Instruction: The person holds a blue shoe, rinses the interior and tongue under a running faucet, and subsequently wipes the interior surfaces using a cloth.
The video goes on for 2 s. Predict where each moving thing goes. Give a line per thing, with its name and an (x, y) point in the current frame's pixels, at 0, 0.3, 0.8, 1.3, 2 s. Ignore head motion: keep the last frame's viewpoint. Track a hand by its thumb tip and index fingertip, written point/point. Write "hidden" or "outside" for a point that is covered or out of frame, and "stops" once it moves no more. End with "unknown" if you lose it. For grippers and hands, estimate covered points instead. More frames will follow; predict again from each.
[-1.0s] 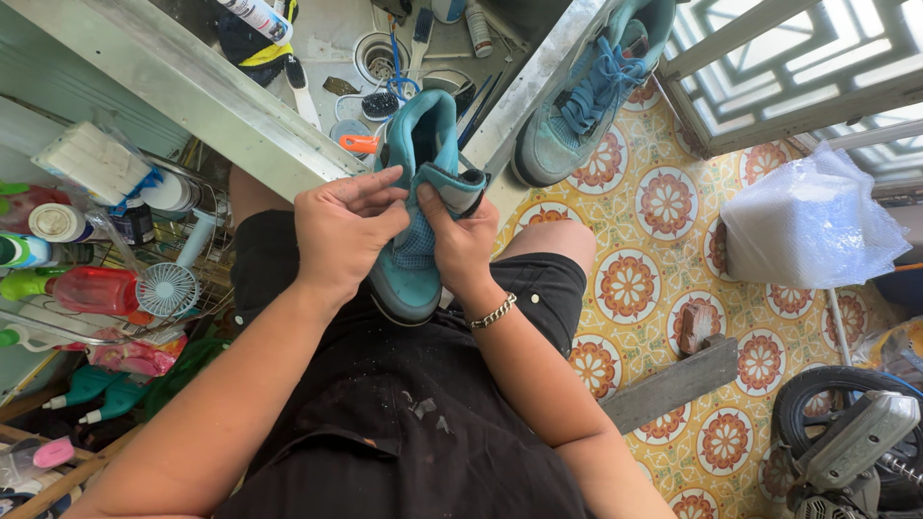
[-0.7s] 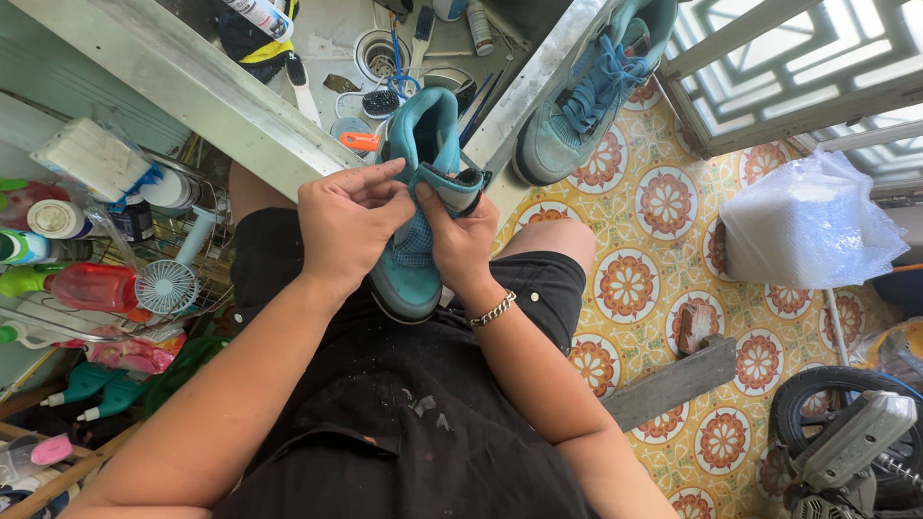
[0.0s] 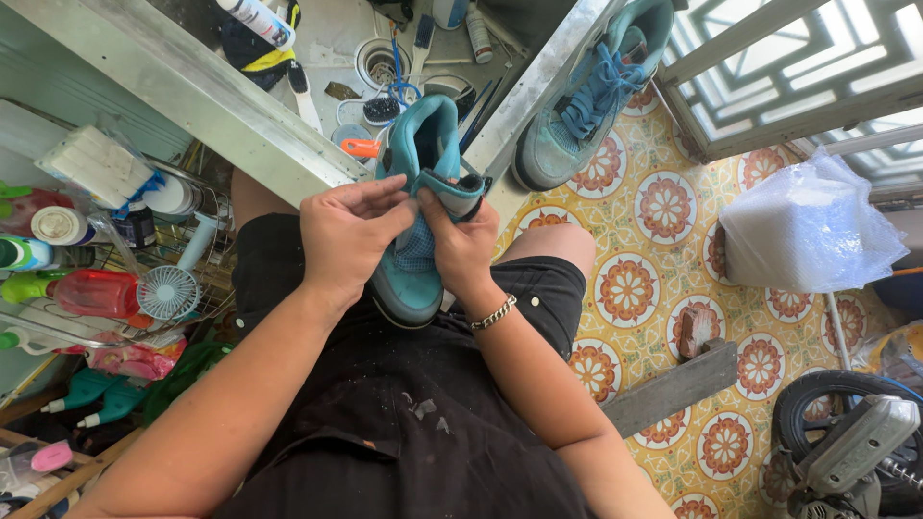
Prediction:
left hand: (413, 205)/(406, 178) (405, 215)/(404, 178) (414, 222)/(406, 196) (417, 205)/(412, 187) (422, 197)/(405, 211)
right hand: (425, 196)/(425, 185) (428, 192)/(426, 180) (437, 198)/(434, 192) (446, 189)/(439, 183) (443, 192)/(441, 189)

